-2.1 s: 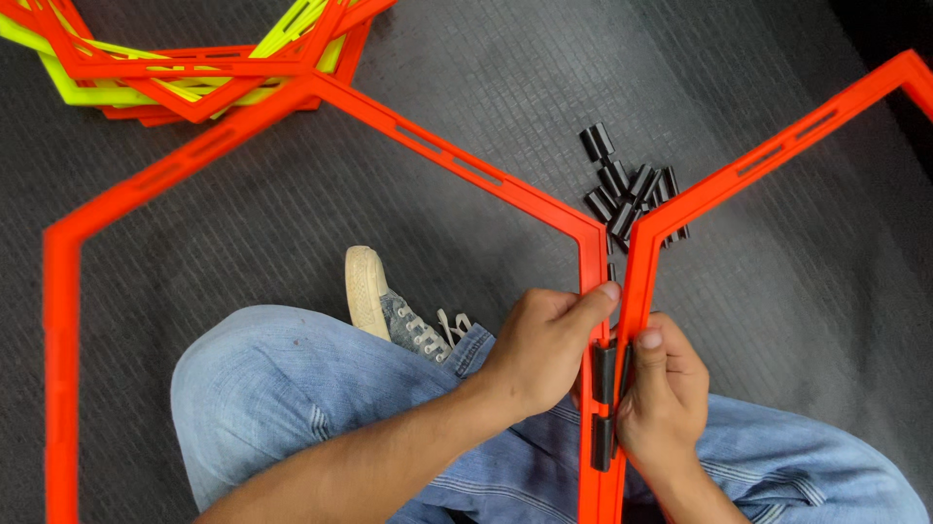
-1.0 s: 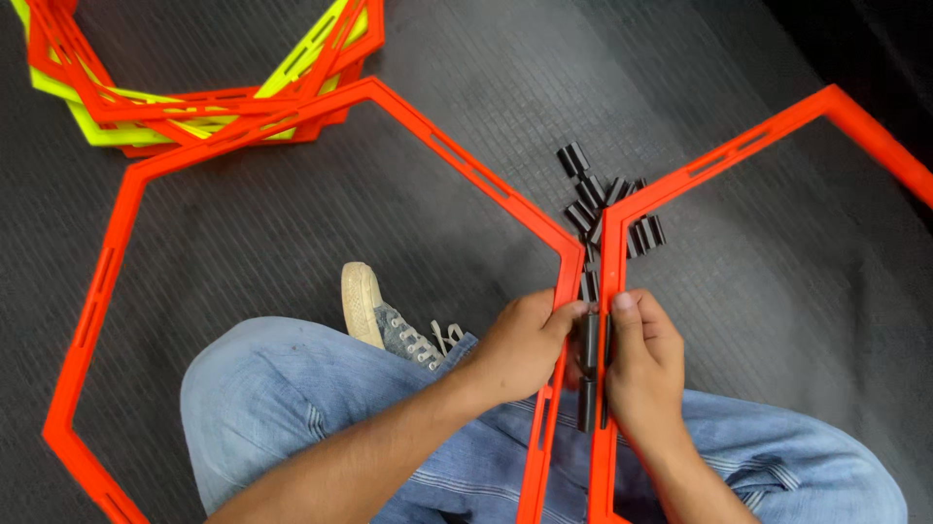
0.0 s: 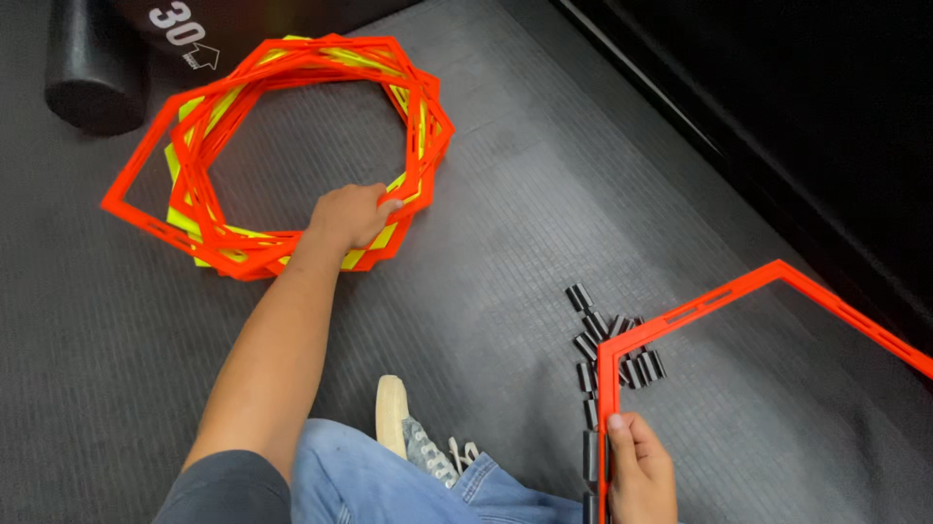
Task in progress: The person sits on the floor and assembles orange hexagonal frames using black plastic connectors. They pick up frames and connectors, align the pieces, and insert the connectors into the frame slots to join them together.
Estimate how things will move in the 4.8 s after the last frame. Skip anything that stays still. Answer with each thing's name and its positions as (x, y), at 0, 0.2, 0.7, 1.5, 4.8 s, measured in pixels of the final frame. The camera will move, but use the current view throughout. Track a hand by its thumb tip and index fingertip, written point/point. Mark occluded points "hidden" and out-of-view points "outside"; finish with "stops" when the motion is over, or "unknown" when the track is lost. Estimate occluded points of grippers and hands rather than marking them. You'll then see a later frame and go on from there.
orange hexagonal frame: (270, 157) (290, 155) (308, 176) stops
orange hexagonal frame: (787, 458) (786, 461) (804, 494) (824, 514) (725, 392)
black plastic connector: (590, 483) (586, 481) (580, 498) (592, 506) hidden
left hand: (398, 198)/(380, 200) (405, 210)/(390, 204) (576, 427)/(565, 417) (602, 466)/(575, 485) (571, 401)/(574, 419)
right hand: (615, 417)/(602, 439) (611, 417)/(594, 438) (604, 427)/(591, 453) (612, 419)/(594, 436) (584, 376)/(578, 386)

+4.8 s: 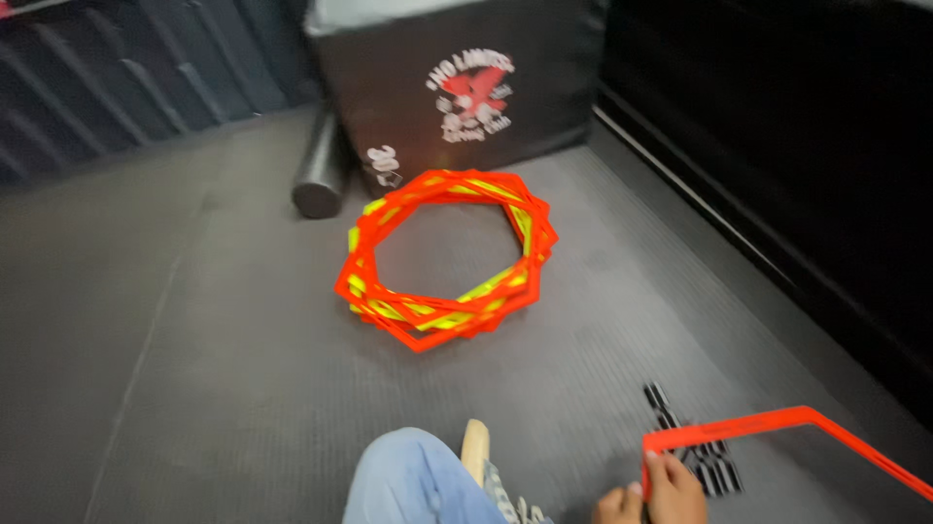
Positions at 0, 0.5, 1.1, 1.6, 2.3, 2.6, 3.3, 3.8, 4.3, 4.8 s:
orange hexagonal frame: (802, 502) outside outside outside outside outside outside outside outside outside
black plastic connector: hidden (634, 500) (648, 491) outside outside outside outside outside (671, 518) (677, 523)
left hand: (635, 484)/(637, 508) (623, 454)/(644, 480) (639, 456)/(644, 483) (654, 462)/(638, 487) (644, 459)/(641, 482) (644, 460)/(648, 482) (650, 460)/(646, 488) (648, 458)/(648, 483) (660, 479)/(658, 488) (665, 477)/(670, 489)
right hand: (649, 455)/(644, 468) (652, 434)/(649, 462) (666, 427)/(656, 449) (664, 431)/(662, 459) (666, 433)/(652, 446) (665, 434)/(652, 451) (665, 433)/(655, 454) (661, 516)/outside outside (687, 523)/outside

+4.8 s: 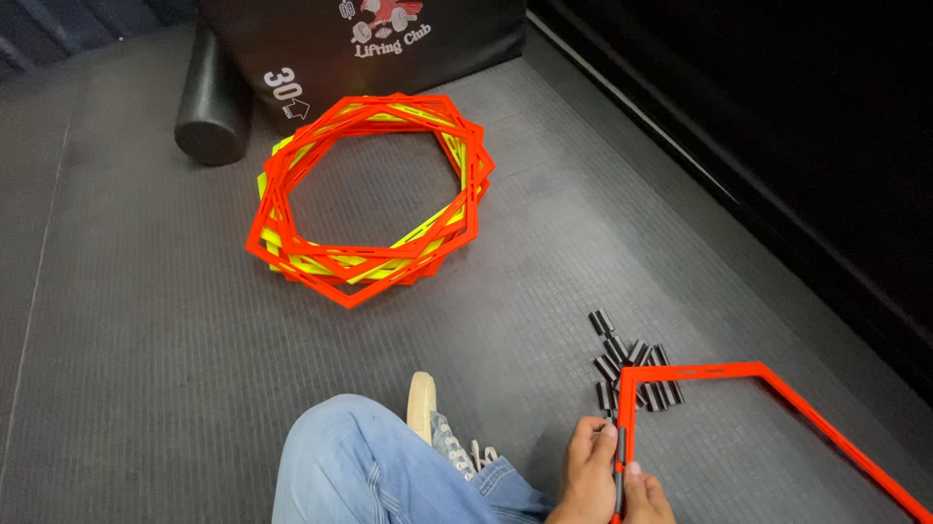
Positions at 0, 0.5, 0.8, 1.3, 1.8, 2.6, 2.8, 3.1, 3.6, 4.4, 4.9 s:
orange hexagonal frame: (776, 488) outside outside outside outside outside outside outside outside (765, 502) (748, 496)
black plastic connector: (621, 466) (603, 453) (598, 461) (588, 462) (586, 466) (591, 459) (591, 459) (592, 456) (587, 458) (589, 442) (585, 436)
left hand: (609, 425)/(613, 436) (599, 417)/(601, 423) (606, 421)/(596, 423) (585, 416)/(586, 437) (597, 423)/(580, 445) (606, 428)/(587, 442) (607, 427)/(589, 440) (603, 421)/(592, 437) (588, 420)/(606, 456) (594, 425)/(597, 447) (592, 425)/(597, 443)

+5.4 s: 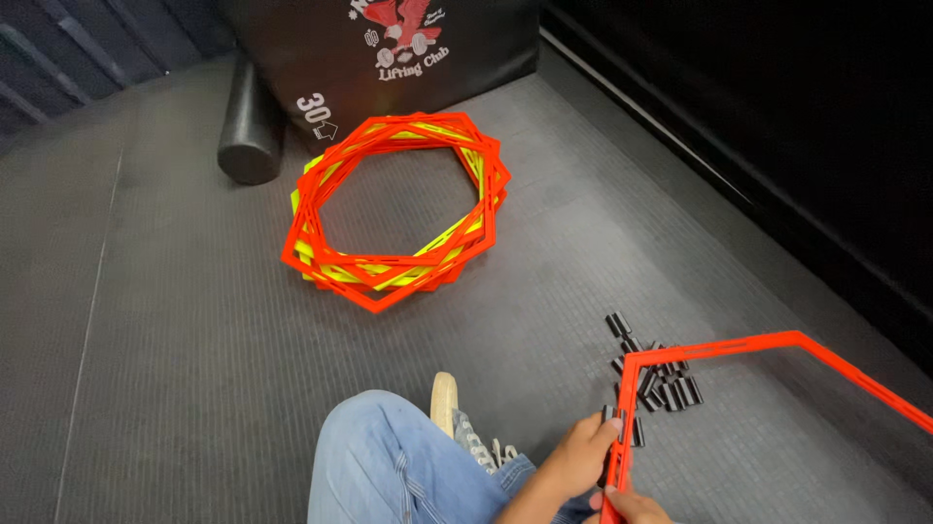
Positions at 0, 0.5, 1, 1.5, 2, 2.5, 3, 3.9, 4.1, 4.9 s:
orange hexagonal frame: (787, 477) (785, 465) (801, 446) (789, 468) (782, 480) (779, 472) outside (831, 501) (815, 476) outside
black plastic connector: (611, 434) (609, 432) (606, 426) (608, 429) (610, 431) (600, 457) (602, 460) (607, 466) (605, 468) (604, 459)
left hand: (614, 417)/(620, 441) (614, 410)/(606, 431) (609, 408)/(602, 423) (607, 410)/(603, 419) (607, 414)/(601, 418) (607, 407)/(603, 427) (621, 413)/(629, 427) (621, 412)/(637, 427) (621, 411)/(636, 426) (629, 439)/(614, 441)
right hand: (607, 482)/(591, 497) (630, 453)/(626, 463) (618, 439)/(617, 458) (620, 437)/(614, 453) (627, 438)/(611, 459) (612, 433)/(615, 460) (643, 385)/(619, 401) (642, 392)/(619, 407) (640, 392)/(618, 406) (636, 386)/(616, 404)

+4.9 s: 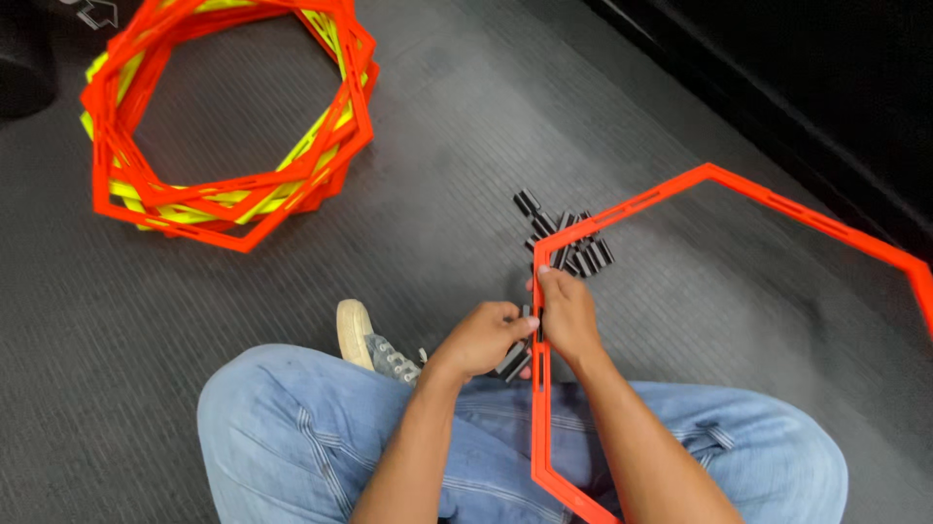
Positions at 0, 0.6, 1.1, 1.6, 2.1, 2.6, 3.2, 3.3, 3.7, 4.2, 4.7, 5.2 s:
orange hexagonal frame: (751, 371) (745, 383) (777, 379) (766, 382) (760, 370) (763, 360) (757, 361) (760, 359) (745, 377) (743, 377) (742, 378) (746, 367)
left hand: (541, 322)/(529, 325) (540, 307)/(544, 340) (537, 308)/(549, 349) (539, 295)/(542, 323) (541, 288)/(548, 306) (531, 296)/(534, 319) (532, 292)/(541, 314) (537, 294)/(542, 317) (545, 312)/(541, 326) (543, 310)/(541, 322) (539, 311)/(537, 321) (529, 311)/(532, 324)
right hand: (543, 266)/(527, 288) (556, 264)/(537, 285) (563, 261)/(540, 284) (556, 264)/(541, 275) (545, 275)/(536, 280) (525, 315)/(531, 307) (532, 313)/(534, 305) (532, 311)/(533, 303) (541, 313)/(538, 306) (540, 304)/(538, 302) (537, 306)/(536, 304) (532, 337)/(532, 312)

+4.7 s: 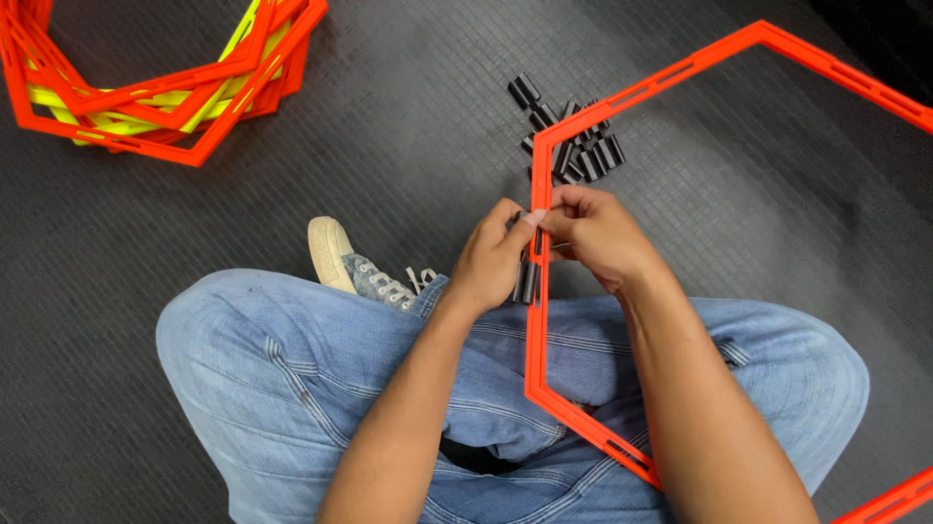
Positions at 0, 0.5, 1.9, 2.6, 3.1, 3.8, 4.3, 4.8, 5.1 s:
orange hexagonal frame: (767, 287) (774, 274) (786, 265) (780, 272) (787, 257) (745, 288) (752, 277) (745, 282) (751, 277)
left hand: (534, 217)/(533, 229) (524, 218)/(527, 232) (531, 223)/(524, 228) (523, 215)/(524, 217) (525, 218)/(517, 217) (518, 203)/(524, 226) (524, 203)/(531, 221) (521, 197)/(533, 216) (522, 199)/(528, 226)
right hand: (533, 212)/(532, 210) (527, 247)/(527, 219) (532, 253)/(526, 223) (520, 247)/(517, 241) (530, 243)/(520, 207) (525, 208)/(518, 229) (527, 213)/(526, 225) (525, 234)/(524, 220) (530, 246)/(523, 214)

